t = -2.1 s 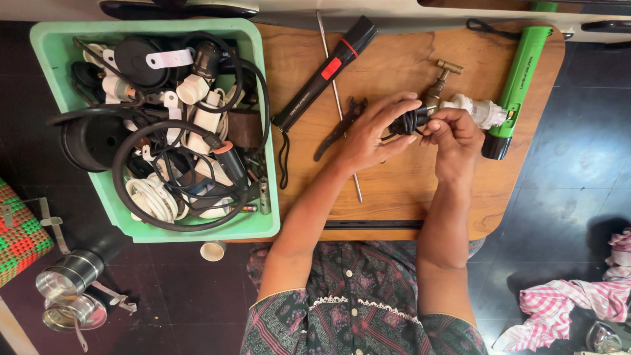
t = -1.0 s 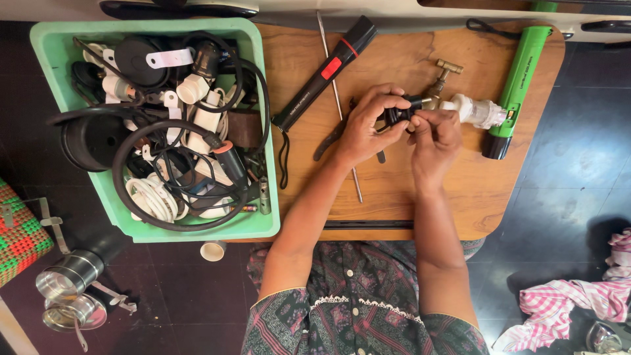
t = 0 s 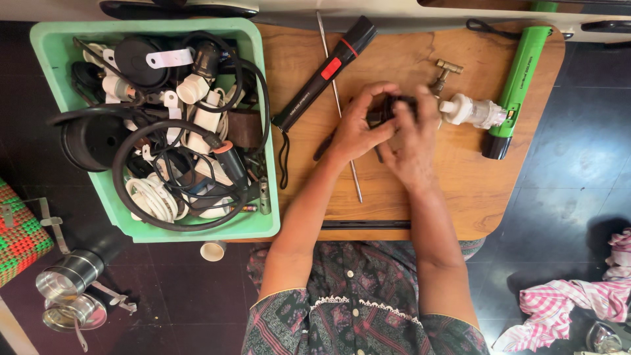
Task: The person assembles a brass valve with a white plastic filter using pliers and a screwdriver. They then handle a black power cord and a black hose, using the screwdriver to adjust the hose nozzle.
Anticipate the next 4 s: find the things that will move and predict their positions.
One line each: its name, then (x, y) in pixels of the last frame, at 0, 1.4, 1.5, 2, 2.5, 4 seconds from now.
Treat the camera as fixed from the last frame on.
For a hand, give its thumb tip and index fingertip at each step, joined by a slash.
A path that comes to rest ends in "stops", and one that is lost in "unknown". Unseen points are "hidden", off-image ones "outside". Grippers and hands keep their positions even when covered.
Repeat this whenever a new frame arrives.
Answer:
black coiled power cord: (392, 108) (481, 80) (480, 80) (488, 61) stops
brass tap valve: (439, 84) (414, 91) (400, 86) stops
white plastic filter: (473, 111) (473, 111) (473, 111) (441, 105) (440, 96) (440, 96)
black rubber hose with nozzle: (120, 163) (120, 163) (120, 163) (120, 163) (120, 163) (124, 140)
dark metal pliers: (325, 145) (325, 145) (325, 145) (325, 145) (325, 145) (353, 110)
left hand: (397, 121)/(393, 87) (412, 116)/(397, 110) (414, 111)/(392, 106) (419, 112)/(406, 99) (386, 122)/(392, 102) (236, 201)/(195, 187)
right hand: (383, 133)/(400, 105) (463, 98)/(492, 91) (465, 105)/(498, 93) (427, 119)/(457, 113) (405, 114)/(412, 115) (371, 121)/(371, 109)

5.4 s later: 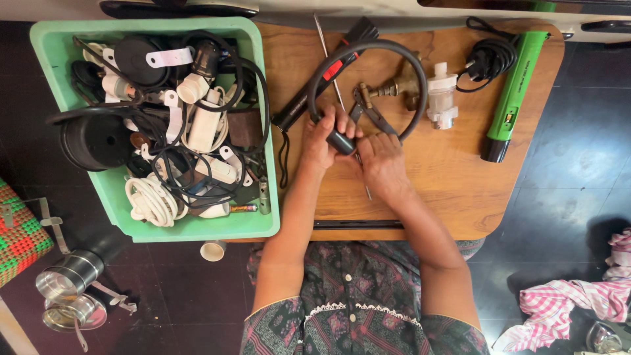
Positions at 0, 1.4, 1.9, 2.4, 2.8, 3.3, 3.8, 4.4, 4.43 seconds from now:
black rubber hose with nozzle: (380, 44) (409, 72) (394, 33) (399, 15) (384, 21) (395, 5) (380, 15) stops
long thin metal rod: (341, 103) (341, 103) (341, 103) (341, 103) (341, 103) (341, 103) (342, 107) (414, 171) (426, 183)
left hand: (329, 123)/(331, 117) (356, 139)/(344, 123) (299, 121)/(321, 102) (287, 132)/(309, 116) (283, 128)/(306, 108) (277, 124)/(300, 107) (282, 119)/(304, 102) (275, 112)/(301, 93) (275, 111)/(301, 93)
right hand: (343, 156)/(359, 143) (348, 173)/(363, 172) (364, 188)/(371, 169) (426, 159)/(447, 158) (426, 158)/(458, 152) (477, 127)/(485, 115) (357, 160)/(364, 158) (426, 189)/(427, 173) (435, 197)/(437, 181)

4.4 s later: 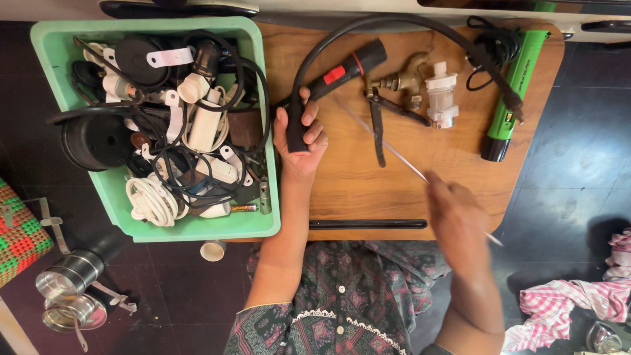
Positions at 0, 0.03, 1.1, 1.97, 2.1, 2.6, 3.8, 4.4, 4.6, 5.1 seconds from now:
black rubber hose with nozzle: (380, 18) (380, 18) (381, 17) (371, 17) (370, 17) (372, 16) (361, 17) stops
long thin metal rod: (416, 171) (428, 183) (415, 215) (413, 221) (410, 217) (408, 208) (421, 162) (414, 163) (436, 171) (426, 166)
left hand: (277, 112)/(303, 94) (276, 111)/(303, 93) (312, 123)/(318, 97) (286, 109)/(302, 87) (291, 110)/(304, 88) (297, 125)/(308, 86) (304, 104)/(301, 79) (291, 123)/(307, 97) (312, 116)/(313, 94) (320, 117)/(315, 92)
right hand: (428, 189)/(429, 172) (437, 197)/(439, 181) (442, 242)/(442, 226) (434, 237)/(434, 224) (430, 236)/(430, 220) (410, 211)/(419, 205) (396, 151)/(408, 147) (391, 159)/(401, 152) (402, 158)/(413, 150) (395, 154)/(409, 156)

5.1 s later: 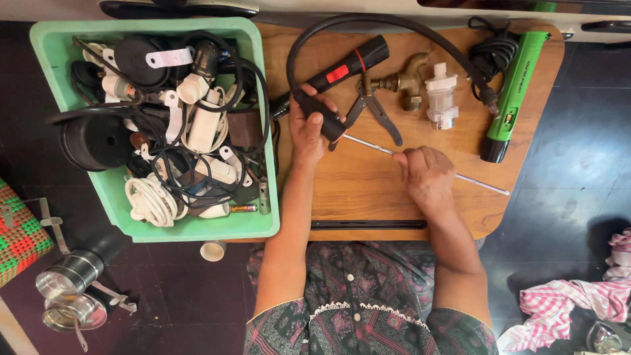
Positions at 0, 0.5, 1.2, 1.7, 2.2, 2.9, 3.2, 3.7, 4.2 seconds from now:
right hand: (393, 152)/(406, 155) (386, 154)/(402, 146) (381, 157)/(397, 149) (384, 151)/(396, 149) (383, 153)/(394, 146) (384, 156)/(395, 147) (387, 154)/(396, 149) (387, 160)/(398, 151) (382, 159)/(398, 154)

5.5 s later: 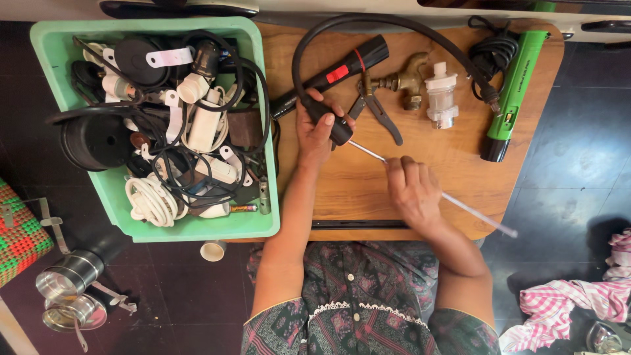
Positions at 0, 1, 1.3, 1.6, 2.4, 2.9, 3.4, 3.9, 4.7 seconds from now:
long thin metal rod: (430, 187) (435, 169) (428, 176) (421, 176) (419, 175) (421, 172) (419, 169) stops

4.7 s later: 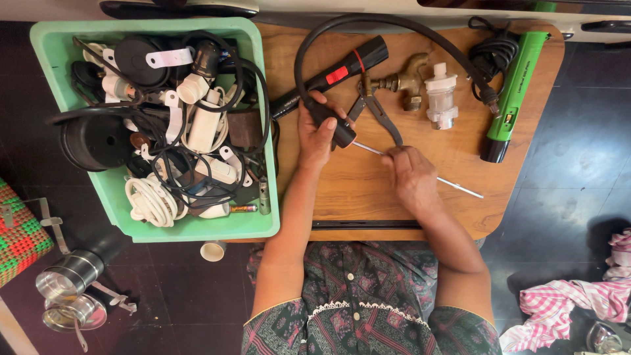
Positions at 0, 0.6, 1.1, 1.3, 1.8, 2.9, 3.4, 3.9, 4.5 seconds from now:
long thin metal rod: (417, 169) (419, 168) (418, 168) (416, 168) (432, 212) (388, 183) (465, 205) (449, 214) (417, 198)
left hand: (334, 120)/(323, 100) (333, 121)/(323, 100) (334, 120)/(324, 101) (329, 119)/(322, 100) (317, 116)/(314, 104) (336, 134)/(337, 125) (355, 131)/(340, 93) (358, 131)/(340, 115) (357, 136)/(339, 122)
right hand: (382, 159)/(391, 151) (380, 155)/(391, 149) (380, 155)/(390, 149) (389, 160)/(401, 153) (419, 207)/(403, 180) (400, 185)/(400, 175) (408, 166)/(414, 152) (401, 177)/(394, 159) (388, 176)/(385, 168)

